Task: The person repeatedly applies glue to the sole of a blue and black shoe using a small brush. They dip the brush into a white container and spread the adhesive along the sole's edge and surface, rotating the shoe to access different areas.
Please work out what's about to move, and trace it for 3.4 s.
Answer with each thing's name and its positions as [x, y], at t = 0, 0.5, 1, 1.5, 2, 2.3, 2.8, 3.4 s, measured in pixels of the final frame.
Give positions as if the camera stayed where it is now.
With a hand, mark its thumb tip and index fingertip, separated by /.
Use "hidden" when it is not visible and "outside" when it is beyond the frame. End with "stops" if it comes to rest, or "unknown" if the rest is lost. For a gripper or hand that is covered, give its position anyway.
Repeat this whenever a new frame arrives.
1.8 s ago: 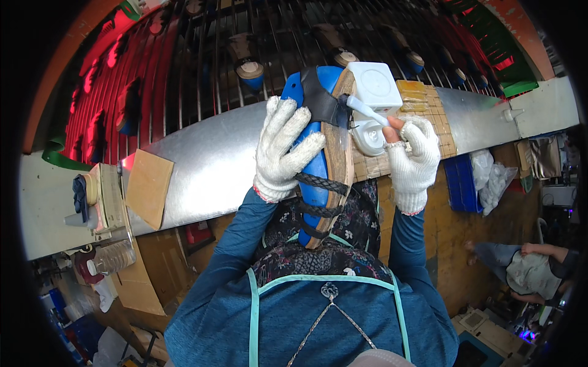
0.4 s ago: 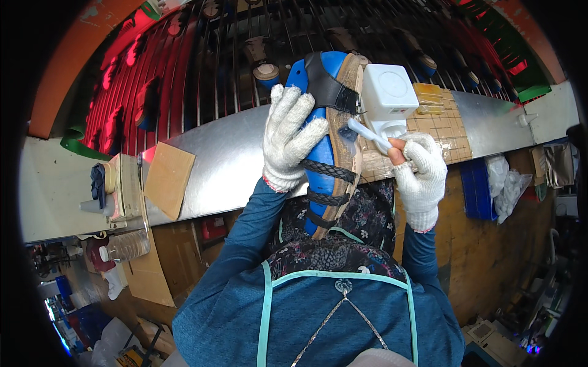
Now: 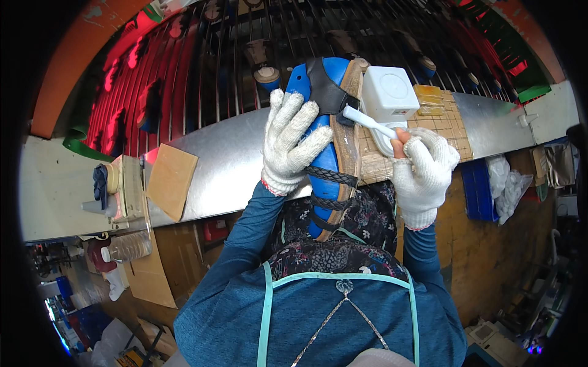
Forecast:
small white-handled glue brush: [369, 122] [363, 134] [359, 155] [358, 154] [352, 141] [352, 150] [360, 139] [364, 145]
black-strapped sandal on blue last: [333, 145] [327, 142] [317, 133] [302, 120] [298, 118] [297, 118] [305, 118] [309, 117]
left hand: [325, 142]/[332, 132] [317, 135]/[326, 124] [314, 127]/[311, 111] [303, 116]/[292, 102] [300, 120]/[288, 104] [298, 116]/[294, 102] [304, 114]/[299, 101] [310, 110]/[297, 90]
right hand: [394, 144]/[401, 133] [386, 150]/[391, 139] [381, 168]/[384, 157] [371, 173]/[368, 169] [371, 163]/[377, 156] [371, 167]/[375, 158] [378, 153]/[381, 144] [376, 158]/[377, 151]

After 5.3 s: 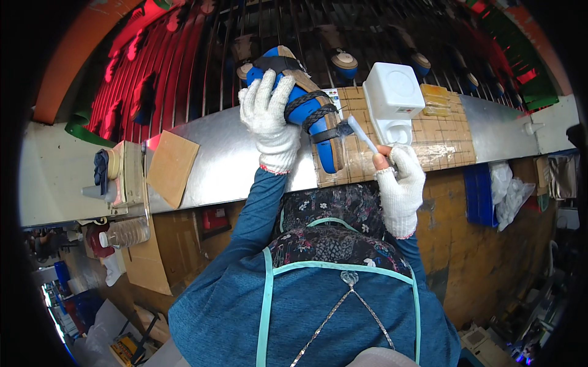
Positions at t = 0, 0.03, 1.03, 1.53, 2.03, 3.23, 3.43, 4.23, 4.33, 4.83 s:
small white-handled glue brush: [363, 136] [362, 135] [366, 130] [369, 120] [373, 95] [398, 147] [414, 145] [396, 134] [390, 134] [379, 112]
black-strapped sandal on blue last: [301, 106] [301, 104] [302, 102] [330, 103] [345, 104] [339, 144] [311, 138] [341, 130] [347, 132] [346, 139]
left hand: [301, 101]/[292, 77] [301, 101]/[292, 77] [297, 101]/[288, 75] [319, 108]/[309, 74] [343, 163]/[343, 112] [325, 185]/[346, 148] [277, 120]/[314, 106] [319, 122]/[337, 114] [331, 128]/[343, 113] [344, 148]/[334, 119]
right hand: [375, 159]/[378, 153] [375, 158]/[378, 151] [379, 154]/[384, 149] [380, 143]/[384, 131] [388, 116]/[392, 102] [411, 157]/[412, 152] [425, 163]/[428, 162] [410, 152]/[414, 145] [404, 153]/[409, 142] [396, 133]/[402, 125]

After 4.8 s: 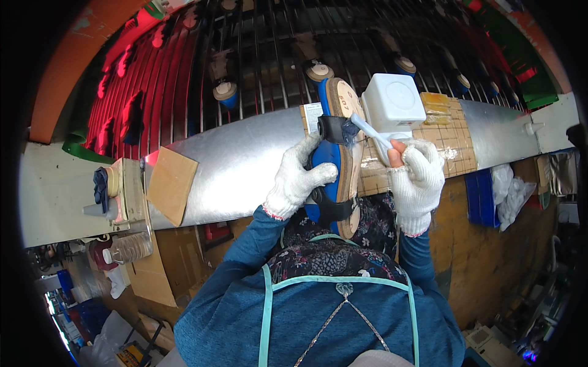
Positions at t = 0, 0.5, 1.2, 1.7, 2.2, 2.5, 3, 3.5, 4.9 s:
small white-handled glue brush: [370, 131] [372, 127] [382, 133] [376, 152] [372, 167] [372, 179] [385, 127] [367, 177] [339, 177]
black-strapped sandal on blue last: [337, 158] [340, 164] [351, 162] [353, 155] [346, 148] [345, 150] [346, 158] [318, 152] [332, 201]
left hand: [335, 169]/[326, 136] [334, 165]/[337, 138] [341, 149]/[348, 130] [333, 129]/[345, 121] [322, 118]/[334, 113] [325, 121]/[337, 116] [325, 127]/[341, 119] [305, 123]/[306, 115] [339, 186]/[345, 176]
right hand: [388, 153]/[394, 144] [392, 143]/[396, 134] [405, 147]/[412, 137] [396, 164]/[401, 152] [393, 177]/[397, 167] [391, 187]/[396, 177] [398, 152]/[402, 147] [387, 191]/[392, 183] [360, 170]/[357, 159]

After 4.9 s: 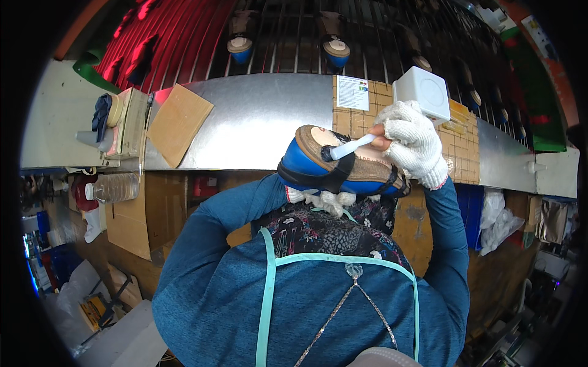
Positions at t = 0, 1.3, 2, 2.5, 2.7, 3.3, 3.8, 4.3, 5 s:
small white-handled glue brush: [352, 146] [311, 97] [382, 114] [383, 113] [381, 113] [433, 175] [427, 152] [426, 156] [402, 129]
black-strapped sandal on blue last: [340, 167] [287, 81] [169, 15] [166, 31] [169, 36] stops
black-strapped sandal on blue last: [241, 39] [241, 39] [241, 39] [241, 39] [241, 39] [221, 38] [271, 53] [196, 61] [361, 113]
left hand: [349, 156]/[354, 150] [245, 89]/[283, 88] [158, 45]/[177, 40] [170, 61]/[164, 67] [183, 47]/[167, 47] [219, 25]/[222, 27] [213, 56]/[255, 30] [213, 98]/[191, 58] [357, 109]/[362, 93]
right hand: [375, 144]/[373, 133] [347, 110]/[349, 107] [382, 124]/[369, 121] [382, 124]/[371, 121] [380, 123]/[368, 121] [429, 185]/[422, 173] [435, 171]/[437, 171] [439, 175]/[439, 172] [411, 153]/[412, 141]

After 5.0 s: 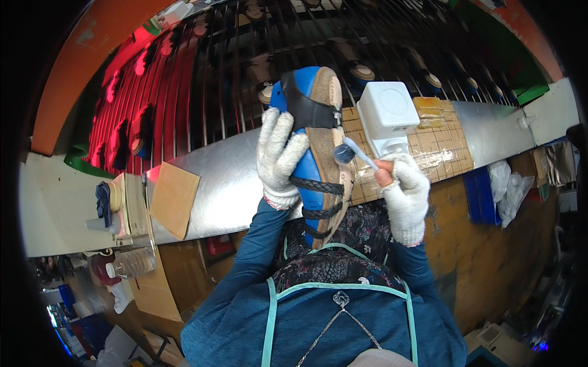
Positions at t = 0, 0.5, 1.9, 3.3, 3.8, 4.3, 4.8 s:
small white-handled glue brush: [361, 154] [365, 111] [372, 121] [357, 144] [350, 155] [349, 176] [351, 170]
black-strapped sandal on blue last: [317, 154] [325, 163] [326, 162] [320, 163] [311, 157] [300, 148] [291, 141]
left hand: [314, 150]/[309, 138] [318, 163]/[320, 154] [319, 159]/[323, 149] [314, 162]/[319, 152] [304, 152]/[308, 141] [301, 144]/[291, 130] [301, 140]/[278, 125]
right hand: [376, 174]/[374, 162] [382, 136]/[388, 123] [399, 141]/[405, 125] [390, 160]/[395, 146] [380, 168]/[383, 157] [374, 186]/[376, 174] [363, 187]/[360, 179]

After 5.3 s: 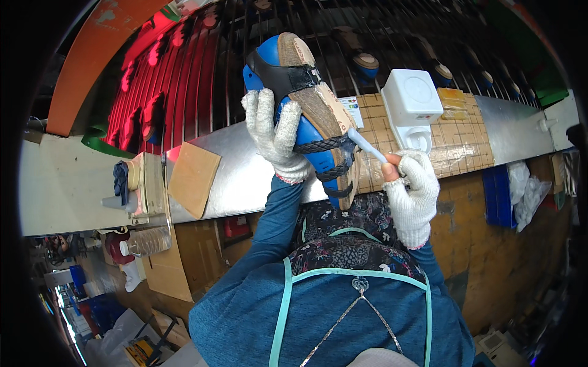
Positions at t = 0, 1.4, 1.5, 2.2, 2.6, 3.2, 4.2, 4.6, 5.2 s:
small white-handled glue brush: [367, 146] [382, 157] [384, 159] [373, 140] [373, 138] [374, 146] [376, 109] [384, 120] [427, 145]
black-strapped sandal on blue last: [308, 119] [322, 113] [322, 113] [318, 114] [316, 111] [318, 113] [356, 111] [362, 137] [361, 153]
left hand: [312, 117]/[299, 104] [321, 102]/[300, 81] [321, 103]/[300, 81] [320, 111]/[305, 88] [314, 109]/[300, 85] [311, 113]/[300, 85] [353, 154]/[342, 112] [364, 195]/[371, 149] [357, 197]/[367, 157]
right hand: [383, 168]/[388, 158] [390, 181]/[386, 175] [390, 183]/[386, 177] [385, 165]/[389, 158] [387, 160]/[390, 152] [386, 170]/[388, 165] [390, 129]/[393, 116] [399, 134]/[401, 122] [438, 161]/[439, 156]

